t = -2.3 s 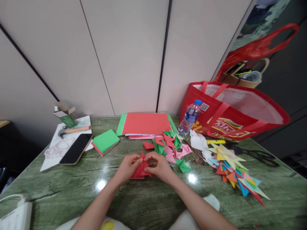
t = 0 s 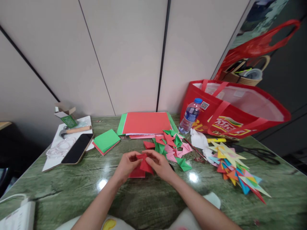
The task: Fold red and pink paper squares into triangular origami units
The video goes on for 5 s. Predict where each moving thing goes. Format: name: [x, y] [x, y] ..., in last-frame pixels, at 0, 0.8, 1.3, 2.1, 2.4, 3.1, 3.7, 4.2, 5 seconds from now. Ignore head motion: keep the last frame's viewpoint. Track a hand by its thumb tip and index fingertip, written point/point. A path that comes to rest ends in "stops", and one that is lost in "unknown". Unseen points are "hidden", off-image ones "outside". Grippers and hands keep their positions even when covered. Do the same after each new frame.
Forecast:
right hand: [146, 159]/[143, 152] [149, 155]/[145, 151] [150, 156]/[149, 152] [148, 159]/[148, 151] [148, 160]/[149, 154] [149, 159]/[149, 155] [148, 160]/[148, 155] [150, 156]/[151, 154] [149, 158]/[148, 156]

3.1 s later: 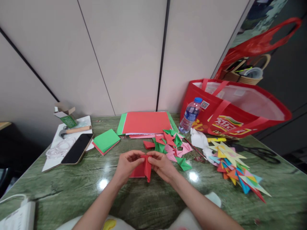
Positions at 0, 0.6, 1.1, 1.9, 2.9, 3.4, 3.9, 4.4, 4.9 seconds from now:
red folded origami unit: [147, 165] [146, 165] [146, 161] [145, 157] [146, 152] [145, 156] [146, 156] [146, 157] [147, 163]
left hand: [145, 160]/[145, 155] [144, 157]/[146, 157] [147, 159]/[149, 155] [143, 158]/[146, 159] [145, 162]/[145, 150] [147, 161]/[144, 155] [147, 159]/[144, 159] [148, 160]/[146, 160] [151, 165]/[147, 166]
right hand: [149, 159]/[149, 155] [148, 159]/[148, 154] [150, 156]/[151, 154] [149, 158]/[147, 156] [149, 157]/[152, 150] [148, 160]/[150, 153] [147, 160]/[149, 155] [147, 160]/[148, 158] [149, 155]/[152, 165]

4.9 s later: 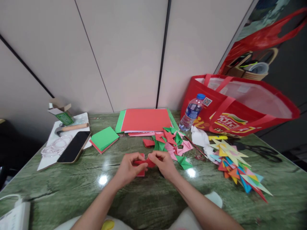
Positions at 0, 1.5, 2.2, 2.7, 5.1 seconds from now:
red folded origami unit: [147, 163] [143, 160] [147, 164] [148, 166] [165, 136]
left hand: [151, 165]/[147, 166] [144, 158]/[143, 159] [142, 156]/[146, 152] [144, 158]/[147, 156] unknown
right hand: [149, 155]/[152, 165] [144, 162]/[144, 163] [146, 157]/[145, 157] [146, 160]/[145, 158] [166, 142]/[168, 133]

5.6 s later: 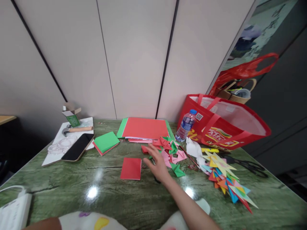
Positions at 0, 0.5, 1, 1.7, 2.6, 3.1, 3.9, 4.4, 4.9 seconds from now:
red paper square: [131, 169] [131, 169] [131, 166] [136, 164] [145, 154] [139, 155] [141, 161] stops
right hand: [145, 160]/[145, 148] [134, 184]/[136, 154] [135, 183]/[135, 156] [137, 179]/[134, 160] [146, 156]/[143, 153] [142, 159]/[138, 164] [139, 163]/[137, 168] [140, 163]/[135, 172] [140, 163]/[134, 173]

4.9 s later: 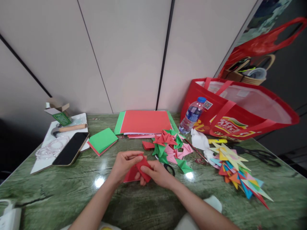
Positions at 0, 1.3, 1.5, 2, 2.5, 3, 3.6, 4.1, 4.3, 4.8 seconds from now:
red paper square: [143, 167] [144, 166] [144, 166] [145, 166] [143, 161] [144, 160] [142, 165] [141, 165] [142, 161] [143, 161]
left hand: [142, 157]/[144, 154] [142, 155]/[143, 149] [142, 155]/[143, 151] [143, 156]/[143, 151] [138, 151]/[137, 147] [138, 151]/[136, 146] [140, 155]/[141, 151] [142, 155]/[140, 147] [145, 160]/[143, 152] [143, 159]/[140, 164]
right hand: [142, 167]/[136, 177] [142, 166]/[136, 174] [142, 166]/[136, 174] [141, 166]/[138, 174] [145, 162]/[141, 163] [144, 161]/[142, 164] [143, 166]/[139, 172] [142, 168]/[137, 174] [143, 164]/[138, 169] [144, 163]/[141, 169]

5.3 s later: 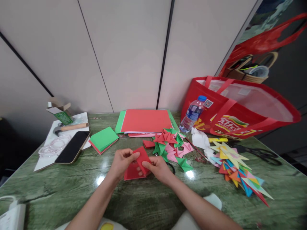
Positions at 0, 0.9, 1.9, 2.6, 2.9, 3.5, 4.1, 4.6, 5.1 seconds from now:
left hand: [141, 153]/[137, 160] [146, 160]/[140, 164] [145, 163]/[143, 161] [145, 160]/[141, 158] [143, 158]/[140, 156] [145, 163]/[142, 157] [141, 163]/[142, 145] [140, 151]/[142, 155] [142, 154]/[141, 162]
right hand: [143, 163]/[139, 168] [140, 168]/[140, 170] [144, 165]/[145, 160] [146, 163]/[147, 156] [148, 163]/[147, 154] [145, 160]/[147, 152] [148, 158]/[147, 149] [150, 153]/[148, 149] [150, 152]/[148, 151]

